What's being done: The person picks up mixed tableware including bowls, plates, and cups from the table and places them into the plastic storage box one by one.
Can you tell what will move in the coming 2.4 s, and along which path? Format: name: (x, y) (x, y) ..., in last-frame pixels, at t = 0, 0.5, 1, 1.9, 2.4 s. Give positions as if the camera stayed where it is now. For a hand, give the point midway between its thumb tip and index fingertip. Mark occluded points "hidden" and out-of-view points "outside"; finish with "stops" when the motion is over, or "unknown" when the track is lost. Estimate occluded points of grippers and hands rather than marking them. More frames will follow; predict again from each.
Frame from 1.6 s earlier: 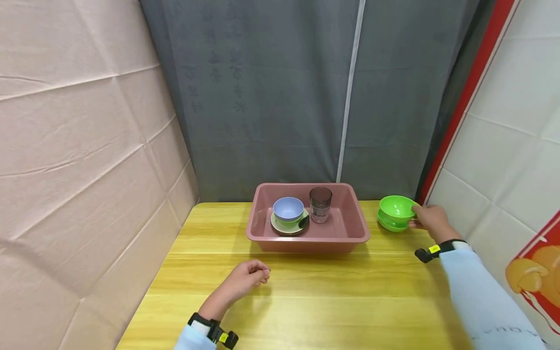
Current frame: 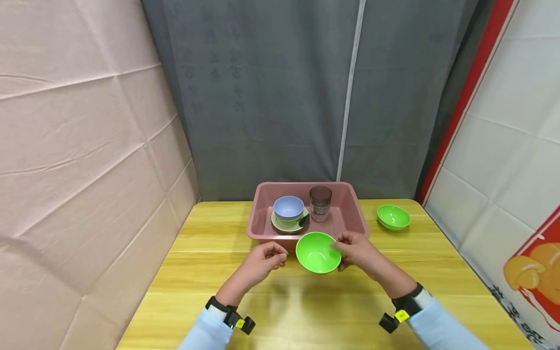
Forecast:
green plastic bowl: (318, 253) (309, 260) (306, 261) (298, 259) hidden
right hand: (331, 247) (322, 255) stops

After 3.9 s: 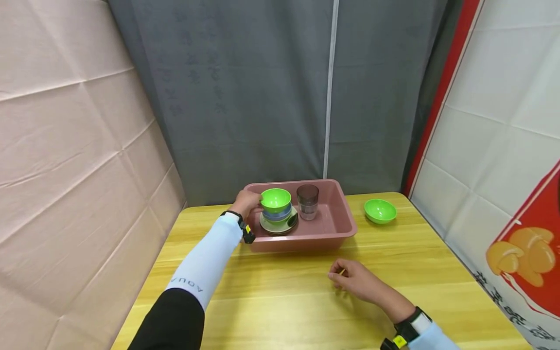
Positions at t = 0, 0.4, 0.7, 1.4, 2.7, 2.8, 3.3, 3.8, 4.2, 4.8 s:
left hand: (258, 197) (260, 201) (260, 202) (259, 208) (261, 203) (260, 202) (258, 218) (262, 261) (263, 270) (264, 270)
right hand: (329, 279) (332, 279) (334, 280) (334, 282) (336, 280) (336, 278) (334, 275) (331, 272) (330, 272) (347, 264)

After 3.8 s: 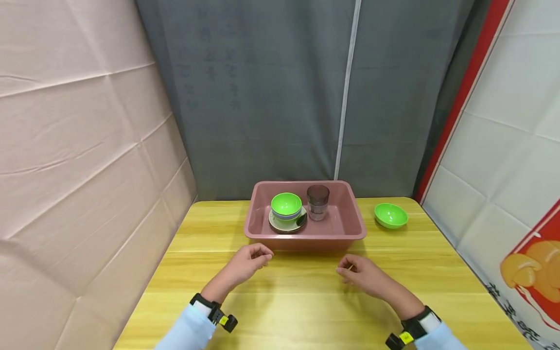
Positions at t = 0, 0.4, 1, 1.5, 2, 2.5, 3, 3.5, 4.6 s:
green plastic bowl: (390, 216) (390, 216) (390, 216) (390, 216) (390, 216) (390, 216) (390, 217) (392, 217) (378, 226)
right hand: (339, 273) (338, 273) (356, 266) (396, 237) (411, 226) (411, 219) (413, 221) (412, 217) (395, 220)

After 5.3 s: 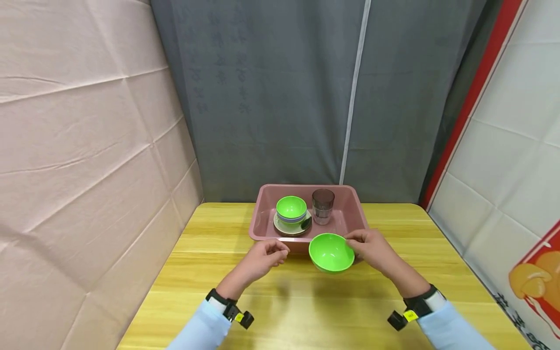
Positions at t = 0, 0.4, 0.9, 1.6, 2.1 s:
green plastic bowl: (332, 253) (316, 258) (307, 260) (301, 260) (294, 253)
left hand: (287, 255) (292, 255) (291, 255) (288, 252) (281, 243)
right hand: (345, 244) (328, 248) (320, 251) (317, 253) (317, 254)

